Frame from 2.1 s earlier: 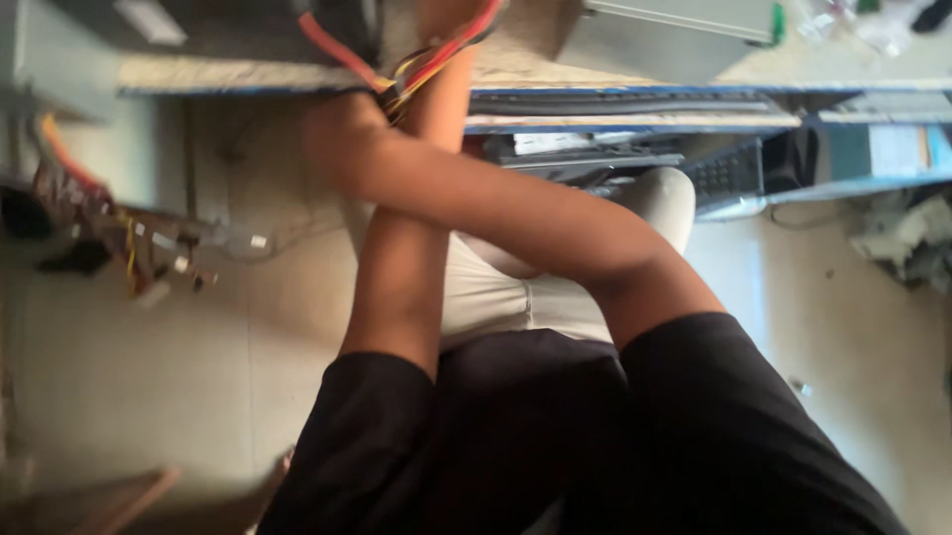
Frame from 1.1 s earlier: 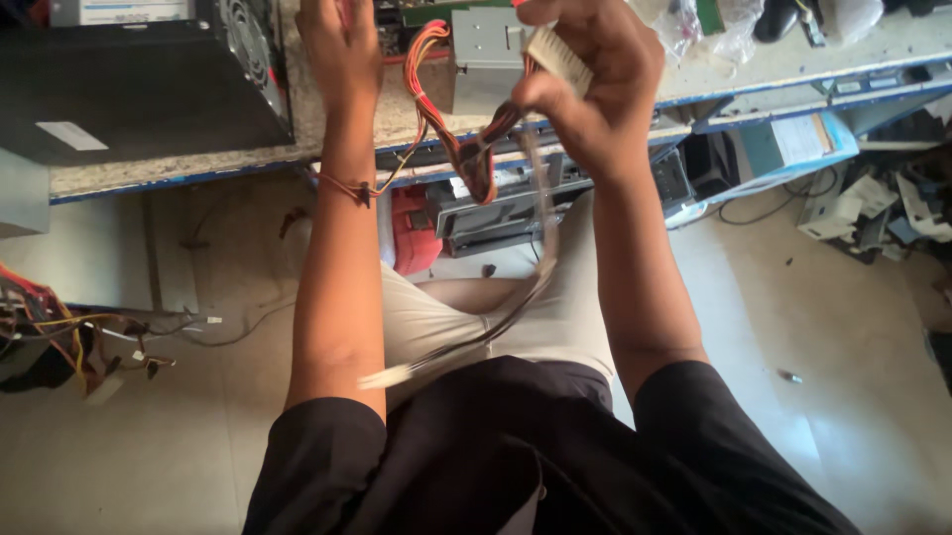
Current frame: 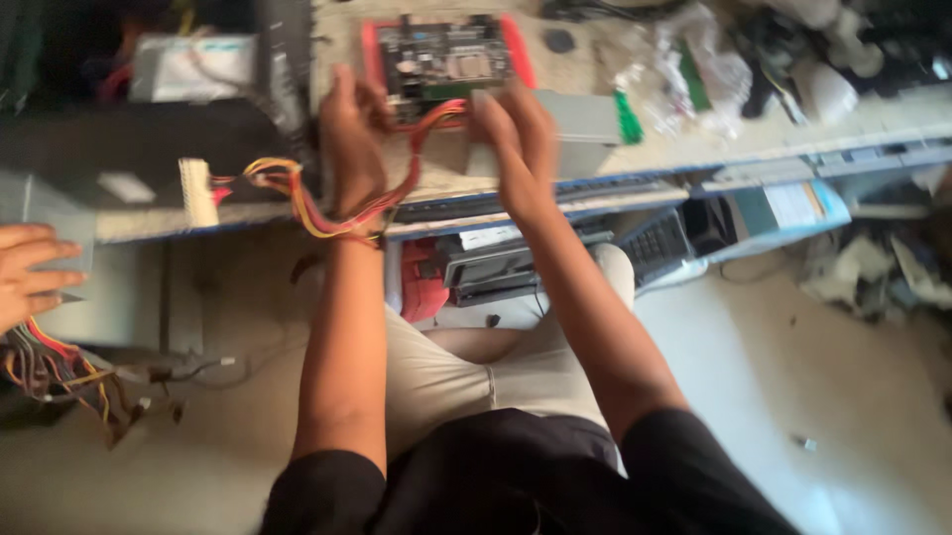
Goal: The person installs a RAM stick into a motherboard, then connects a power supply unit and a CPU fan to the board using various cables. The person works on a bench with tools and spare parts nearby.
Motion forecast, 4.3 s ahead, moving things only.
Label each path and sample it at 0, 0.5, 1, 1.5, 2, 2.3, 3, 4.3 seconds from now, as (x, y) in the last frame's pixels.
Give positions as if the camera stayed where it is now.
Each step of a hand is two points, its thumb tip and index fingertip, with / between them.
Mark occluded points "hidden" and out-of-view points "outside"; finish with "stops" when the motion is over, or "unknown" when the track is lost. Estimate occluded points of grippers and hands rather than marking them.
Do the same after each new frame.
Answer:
grey power supply unit with cables: (553, 134) (537, 131) (537, 131) (537, 131) (537, 131) (537, 131) (530, 130) outside
left hand: (338, 71)/(376, 98) (353, 66)/(376, 102) (366, 54)/(383, 84) (375, 61)/(390, 87) (380, 65)/(392, 82) (382, 77)/(391, 96) (386, 78)/(398, 90) (392, 53)/(386, 79)
right hand: (488, 118)/(481, 126) (448, 288)/(453, 291) (438, 310)/(449, 308) (437, 311)/(446, 312) (438, 309)/(442, 306) (460, 281)/(464, 275) (541, 168)/(567, 103) (10, 202)/(38, 229)

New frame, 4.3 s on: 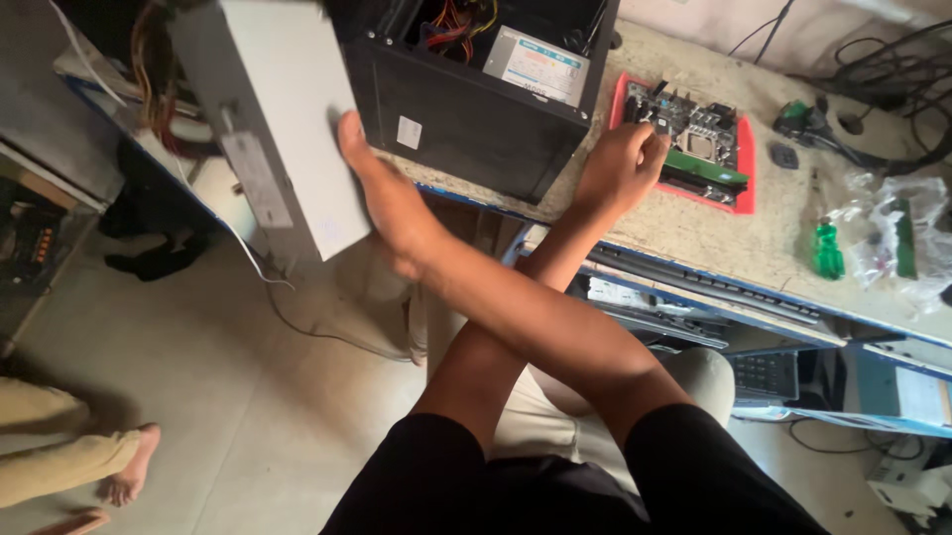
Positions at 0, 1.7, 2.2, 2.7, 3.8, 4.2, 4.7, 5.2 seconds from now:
grey power supply unit with cables: (275, 126) (654, 177) (812, 409) outside hidden hidden hidden hidden
black motherboard: (684, 140) (684, 140) (684, 140) (684, 140) (684, 140) (684, 140) (679, 174) (671, 160)
red foam mat: (683, 146) (683, 146) (683, 146) (683, 146) (683, 146) (683, 146) (678, 183) (669, 166)
left hand: (686, 121)/(661, 139) (653, 136)/(626, 138) unknown
right hand: (356, 121)/(323, 143) (643, 261)/(673, 202) unknown

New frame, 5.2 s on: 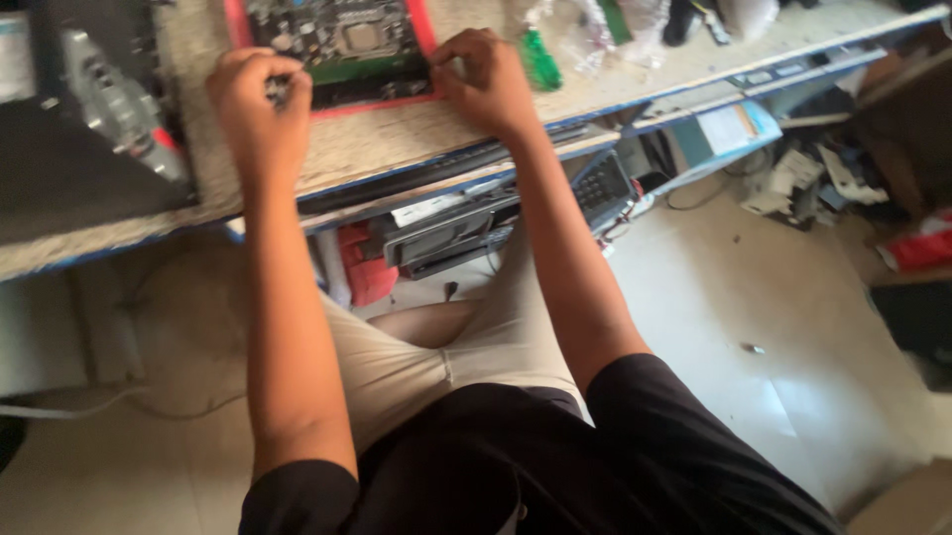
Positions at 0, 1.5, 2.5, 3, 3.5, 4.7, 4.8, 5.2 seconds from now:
green RAM stick: (613, 21) hidden (363, 45) (359, 56) (360, 61) (351, 66) (356, 69) (359, 69)
left hand: (304, 73)/(299, 66) (295, 46)/(287, 56) (318, 64)/(304, 59) (314, 79)/(300, 68) (312, 75)/(299, 67) (305, 78)/(296, 74) stops

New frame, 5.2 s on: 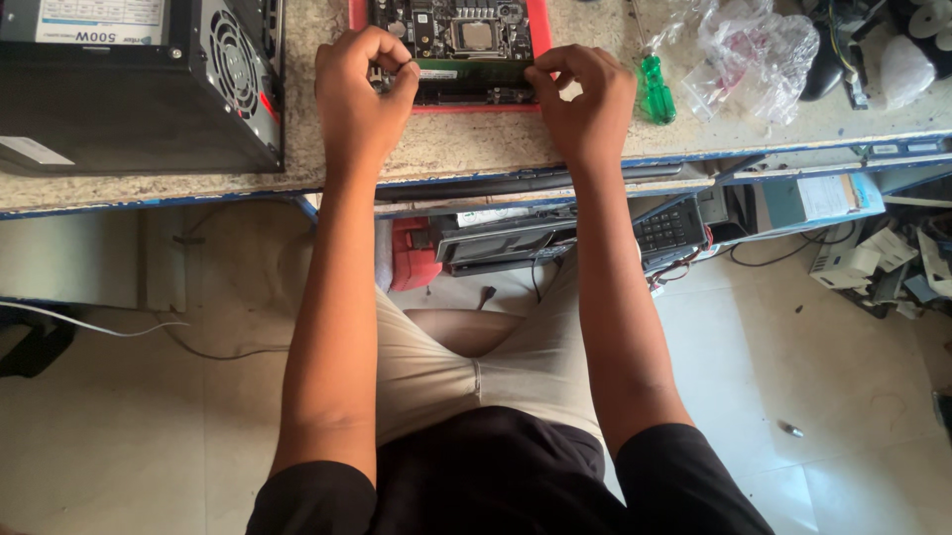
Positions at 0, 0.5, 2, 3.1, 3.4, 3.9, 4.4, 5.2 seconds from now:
green RAM stick: (470, 70) (472, 69) (478, 68) (479, 73) (476, 75) (475, 78) (476, 74) (499, 26)
left hand: (410, 65)/(403, 65) (412, 60)/(407, 67) (416, 61)/(408, 64) (417, 64)/(405, 68) (423, 54)/(405, 59) (413, 73)/(405, 72) (412, 70)/(407, 73) (462, 116)/(459, 111)
right hand: (534, 72)/(542, 68) (537, 70)/(543, 63) (544, 64)/(552, 60) (548, 56)/(553, 56) (536, 57)/(547, 63) (545, 72)/(551, 78) (547, 77)/(552, 79) (510, 43)/outside

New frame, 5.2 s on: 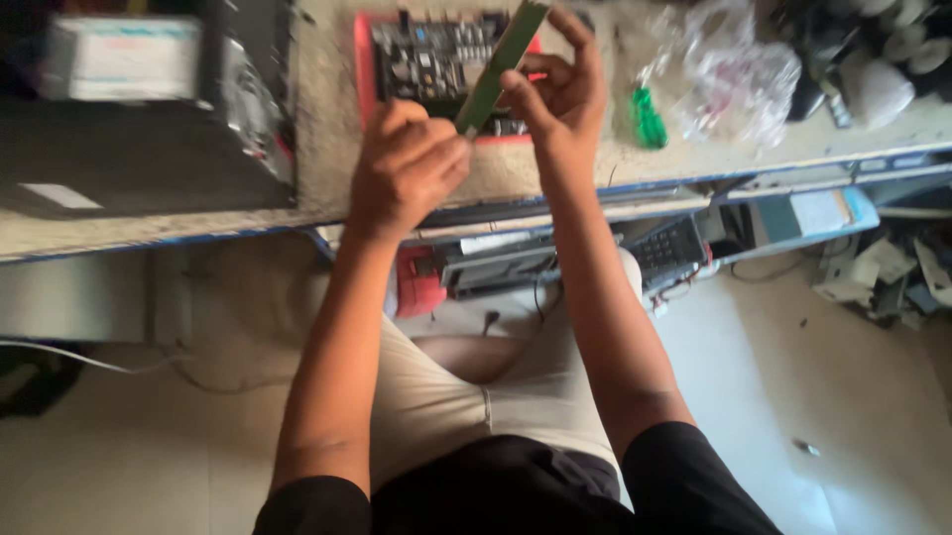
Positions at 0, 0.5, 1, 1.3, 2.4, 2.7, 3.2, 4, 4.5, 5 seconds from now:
black motherboard: (443, 71) (443, 71) (443, 71) (443, 71) (443, 71) (443, 71) (443, 71) (461, 113) stops
red foam mat: (443, 80) (443, 80) (443, 80) (443, 80) (443, 80) (443, 80) (443, 80) (462, 122) stops
green RAM stick: (500, 68) (495, 48) (486, 65) (464, 72) (439, 101) (438, 103) (451, 106) (500, 182) hidden hidden
left hand: (467, 152)/(464, 147) (416, 97)/(401, 97) (413, 100)/(400, 104) (408, 100)/(401, 104) (401, 102)/(401, 103) (402, 101)/(400, 102) (453, 132)/(431, 85) (487, 213)/(481, 147) (469, 188)/(482, 149) (478, 178)/(483, 147)
right hand: (511, 83)/(553, 20) (527, 60)/(526, 33) (524, 74)/(519, 52) (510, 86)/(501, 67) (497, 112)/(476, 108) (501, 121)/(471, 109) (470, 221)/(495, 89) (493, 228)/(515, 140) (495, 184)/(500, 147) (494, 175)/(500, 146)

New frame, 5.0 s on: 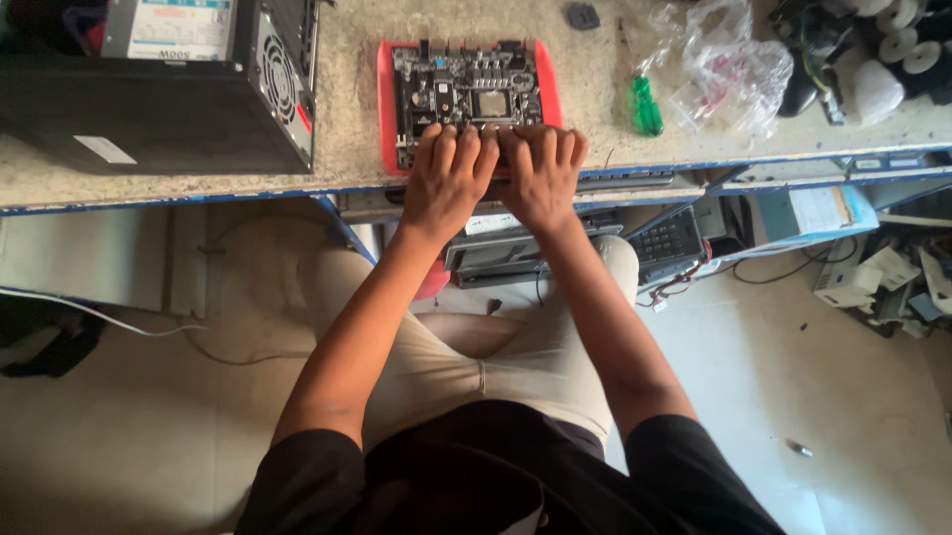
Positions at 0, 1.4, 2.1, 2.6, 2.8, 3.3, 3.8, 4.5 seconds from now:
red foam mat: (469, 107) (465, 111) (468, 110) (477, 111) (470, 105) (466, 113) (461, 125) (454, 116)
green RAM stick: hidden hidden hidden (503, 145) (492, 134) (491, 113) stops
green-handled screwdriver: (644, 106) (644, 106) (644, 106) (644, 106) (644, 106) (644, 106) (644, 106) (663, 86)
left hand: (480, 157)/(486, 127) (483, 153)/(485, 142) (482, 157)/(488, 134) (480, 185)/(470, 144) (435, 155)/(424, 133) (406, 40)/(398, 51) (441, 75)/(426, 97) (470, 117)/(439, 125)
right hand: (496, 155)/(502, 127) (493, 159)/(504, 135) (498, 163)/(502, 127) (521, 152)/(516, 126) (537, 130)/(534, 113) (548, 109)/(557, 99) (549, 117)/(557, 86) (661, 99)/(685, 86)

